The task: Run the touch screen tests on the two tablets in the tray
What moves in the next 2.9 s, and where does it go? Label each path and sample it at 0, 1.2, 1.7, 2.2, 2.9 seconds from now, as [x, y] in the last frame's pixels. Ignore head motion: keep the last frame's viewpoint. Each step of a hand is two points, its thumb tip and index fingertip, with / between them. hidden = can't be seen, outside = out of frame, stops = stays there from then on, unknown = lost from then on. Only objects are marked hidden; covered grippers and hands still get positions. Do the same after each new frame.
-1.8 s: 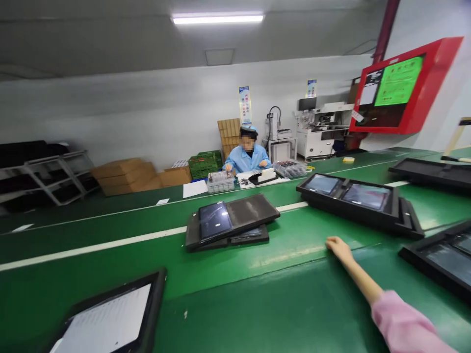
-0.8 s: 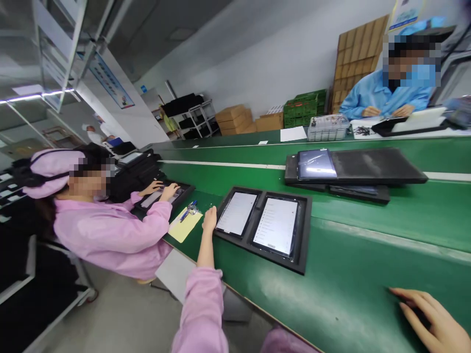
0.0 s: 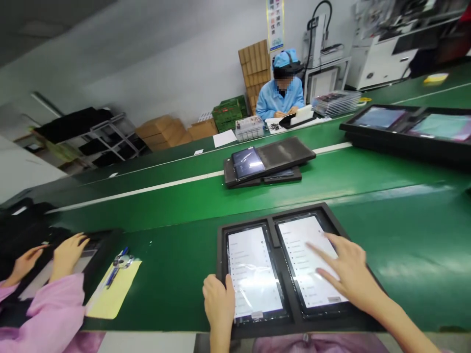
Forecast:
left hand: [222, 278]/[218, 280] [245, 285]/[229, 275] [242, 285]/[226, 275] [235, 278]/[239, 267] [248, 252]/[254, 246]

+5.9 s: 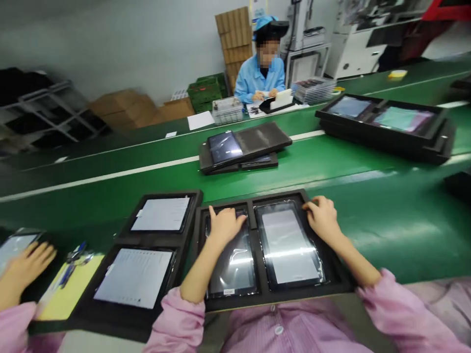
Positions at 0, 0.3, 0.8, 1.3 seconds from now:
left hand: [238, 214]/[233, 213] [248, 225]/[236, 210] [250, 224]/[235, 211] [246, 221]/[236, 211]
right hand: [308, 210]/[302, 209] [317, 228]/[305, 220] [319, 228]/[307, 216] [318, 225]/[305, 215]

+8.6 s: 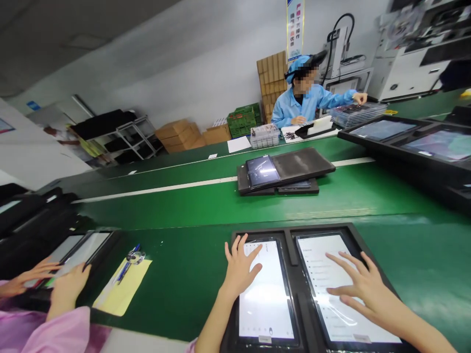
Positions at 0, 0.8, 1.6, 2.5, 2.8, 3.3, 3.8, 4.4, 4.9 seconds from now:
left hand: [261, 260]/[263, 249] [235, 287]/[225, 263] [238, 291]/[244, 275] [267, 255]/[281, 241] [268, 251]/[280, 240] [262, 244]/[267, 244] [258, 235]/[262, 236] [266, 240]/[260, 236] [271, 231]/[259, 238]
right hand: [338, 297]/[327, 290] [346, 302]/[331, 294] [349, 301]/[334, 284] [330, 241]/[321, 237] [326, 240]/[320, 239] [341, 230]/[331, 241] [336, 232]/[327, 236] [338, 229]/[329, 235] [315, 224]/[330, 228]

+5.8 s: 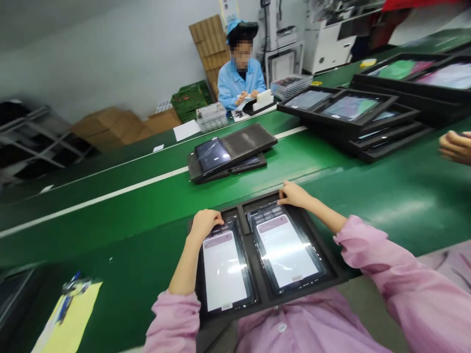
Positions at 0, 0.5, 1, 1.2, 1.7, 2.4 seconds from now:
left hand: [220, 222]/[220, 223] [235, 254]/[222, 218] [235, 258]/[224, 220] [234, 260]/[225, 220] [231, 247]/[224, 222] [244, 231]/[231, 221]
right hand: [279, 203]/[281, 200] [293, 231]/[287, 226] [299, 236]/[289, 234] [299, 235]/[291, 239] [300, 230]/[293, 231] [310, 225]/[298, 217]

